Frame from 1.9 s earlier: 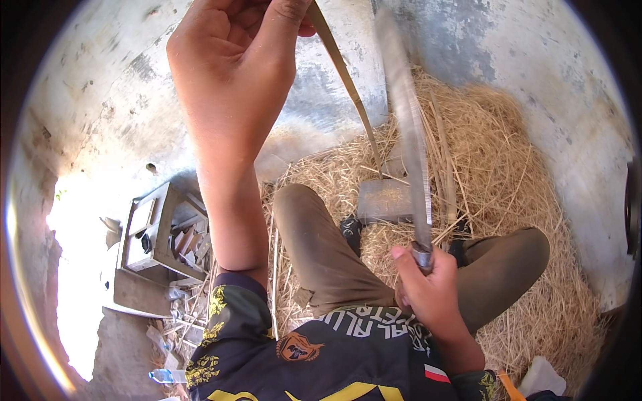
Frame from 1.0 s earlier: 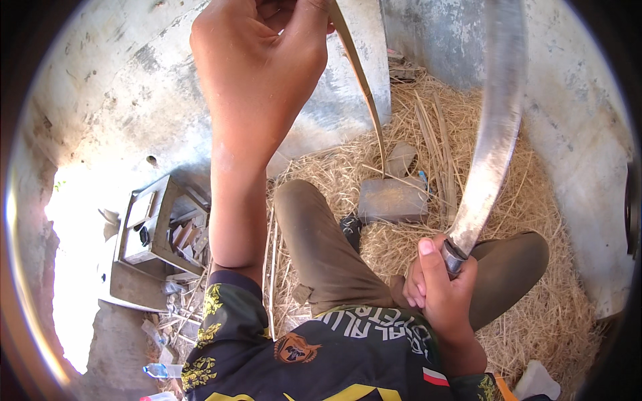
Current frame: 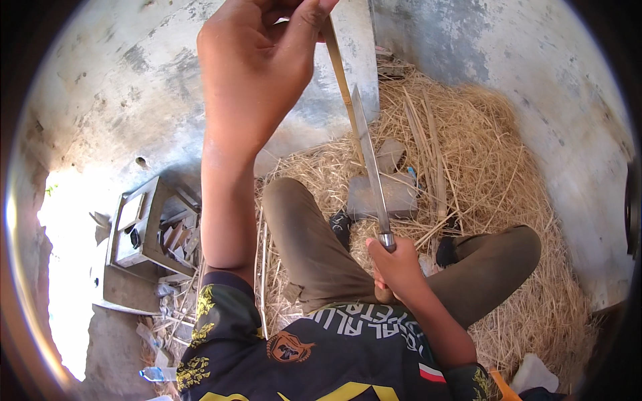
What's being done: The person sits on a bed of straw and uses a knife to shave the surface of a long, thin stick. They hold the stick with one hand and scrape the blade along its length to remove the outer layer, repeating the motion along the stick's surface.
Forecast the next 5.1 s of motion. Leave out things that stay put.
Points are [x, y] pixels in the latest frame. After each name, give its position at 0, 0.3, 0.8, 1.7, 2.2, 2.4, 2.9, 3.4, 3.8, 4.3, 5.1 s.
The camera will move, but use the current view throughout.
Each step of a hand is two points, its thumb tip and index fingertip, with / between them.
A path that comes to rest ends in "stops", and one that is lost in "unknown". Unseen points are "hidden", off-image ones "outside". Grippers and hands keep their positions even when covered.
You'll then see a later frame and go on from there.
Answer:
long thin bamboo stick: [345, 92] [335, 107] [346, 117] [323, 145] [311, 140] [321, 151] [317, 152] [307, 157] [305, 154] [304, 154] [316, 149]
long-bladed knife: [372, 175] [351, 131] [322, 132] [351, 192] [369, 196] [337, 186] [319, 165] [295, 172] [305, 172] [297, 174] [349, 202]
left hand: outside [269, 7]/outside [205, 75]/[263, 95] [169, 118]/[193, 124] [180, 103]/[199, 107] [162, 148]/[211, 149] [169, 147]/[210, 155] [150, 145]/[190, 154] [151, 133]/[190, 147] [149, 139]/[191, 149] [170, 149]/[218, 155]
right hand: [369, 241]/[377, 260] [347, 207]/[354, 226] [332, 196]/[336, 210] [348, 212]/[350, 221] [365, 220]/[367, 229] [342, 205]/[347, 214] [340, 210]/[342, 216] [337, 212]/[340, 214] [339, 213]/[342, 215] [341, 213]/[345, 216] [351, 218]/[352, 226]

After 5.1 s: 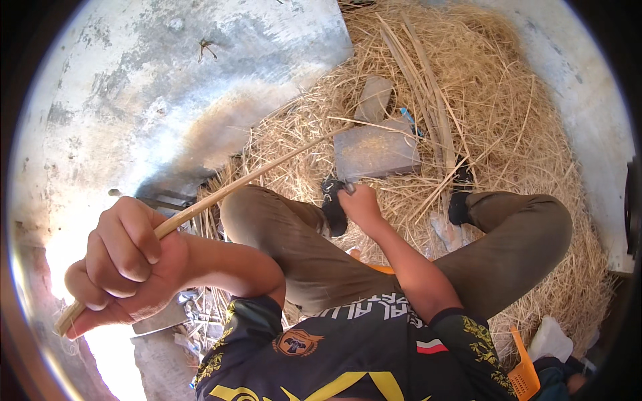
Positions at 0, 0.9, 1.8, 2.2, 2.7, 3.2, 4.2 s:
long thin bamboo stick: [241, 181] [233, 181] [210, 198] [197, 220] [196, 218] [210, 202] [216, 237]
long-bladed knife: [336, 173] [351, 171] [208, 159] [231, 149] [234, 155] [239, 155] [294, 194]
left hand: [79, 338]/[113, 300] [78, 331]/[111, 296] [88, 335]/[120, 296] [95, 335]/[129, 291] [94, 331]/[126, 288] [87, 324]/[123, 282] [121, 373]/[164, 323]
right hand: [341, 193]/[345, 200] [350, 195]/[353, 202] [280, 232]/[296, 235] [295, 225]/[310, 230] [301, 220]/[315, 228] [310, 207]/[320, 215] [300, 221]/[314, 227]

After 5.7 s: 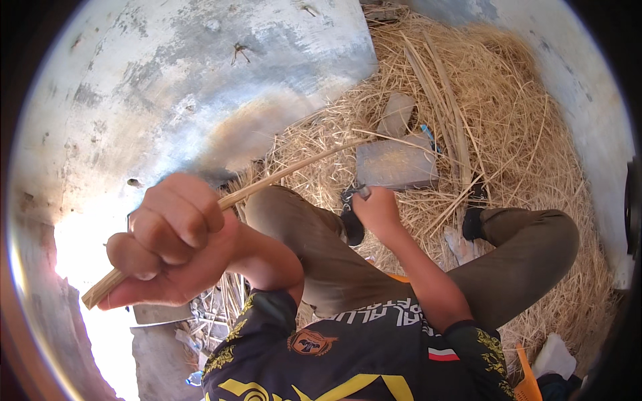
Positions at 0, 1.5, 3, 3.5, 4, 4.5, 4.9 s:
long thin bamboo stick: [271, 179] [197, 192] [275, 243] [300, 259] [283, 242] [281, 218] [286, 225]
long-bladed knife: [350, 178] [334, 123] [287, 132] [334, 161] [335, 192] [352, 182] [342, 155]
left hand: [102, 306]/[157, 271] [59, 257]/[73, 243] [58, 207]/[73, 241] [58, 313]/[61, 315] [109, 366]/[119, 365] [78, 302]/[119, 319] [35, 259]/[57, 294]
right hand: [358, 197]/[363, 201] [357, 185]/[365, 196] [324, 208]/[333, 217] [347, 214]/[355, 226] [340, 214]/[352, 225] [353, 206]/[361, 215] [352, 205]/[358, 217]

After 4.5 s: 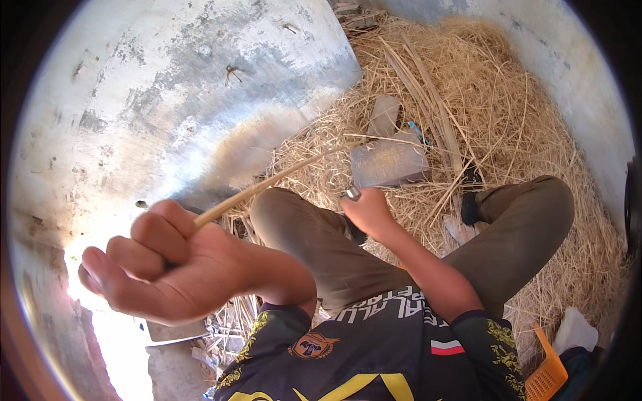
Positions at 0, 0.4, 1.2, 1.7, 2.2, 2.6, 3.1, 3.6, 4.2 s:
long thin bamboo stick: [261, 185] [263, 185] [294, 143] [284, 113] [281, 116] [285, 126] [278, 129] [270, 129] [263, 131]
long-bladed knife: [341, 180] [329, 157] [293, 151] [385, 150] [371, 160] [355, 164] [355, 170] [370, 179] [387, 194]
left hand: [91, 254]/[125, 276] [64, 200]/[74, 241] [112, 159]/[171, 179] [147, 141]/[202, 125] [154, 144]/[211, 136] [160, 163]/[212, 150] [162, 165]/[212, 154] [159, 168]/[209, 155] [156, 167]/[205, 152]
right hand: [345, 203]/[354, 211] [343, 202]/[351, 213] [342, 191]/[346, 196] [379, 187]/[381, 196] [371, 196]/[375, 206] [366, 195]/[370, 205] [365, 194]/[370, 204] [373, 198]/[378, 204] [385, 208]/[390, 212]

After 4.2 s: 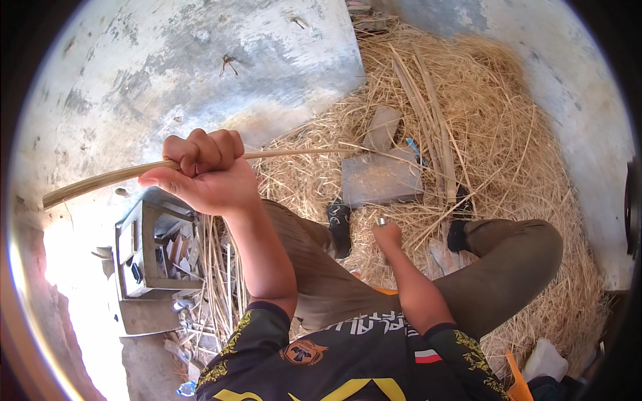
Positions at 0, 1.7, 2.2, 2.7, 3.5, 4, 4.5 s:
long thin bamboo stick: [261, 154] [269, 106] [286, 102] [293, 100] [299, 96] [324, 91] [319, 75]
long-bladed knife: [378, 211] [369, 190] [371, 186] [374, 190] [341, 131] [376, 185] [388, 213]
right hand: [374, 225]/[379, 229] [365, 216]/[367, 224] [369, 215]/[371, 222] [374, 218]/[378, 226] [358, 201]/[359, 205] [364, 218]/[368, 224] [380, 231]/[383, 237]

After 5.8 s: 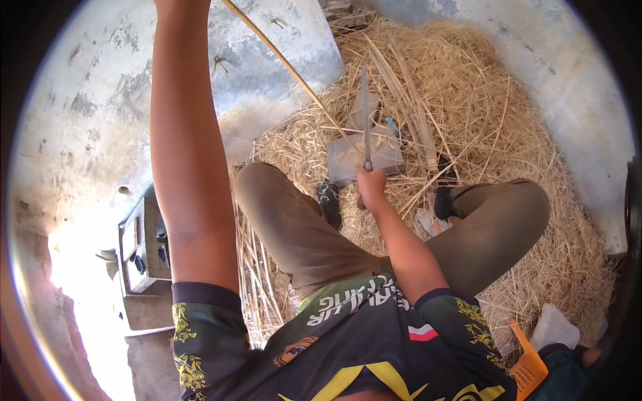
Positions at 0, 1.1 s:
long thin bamboo stick: [286, 64] [306, 75]

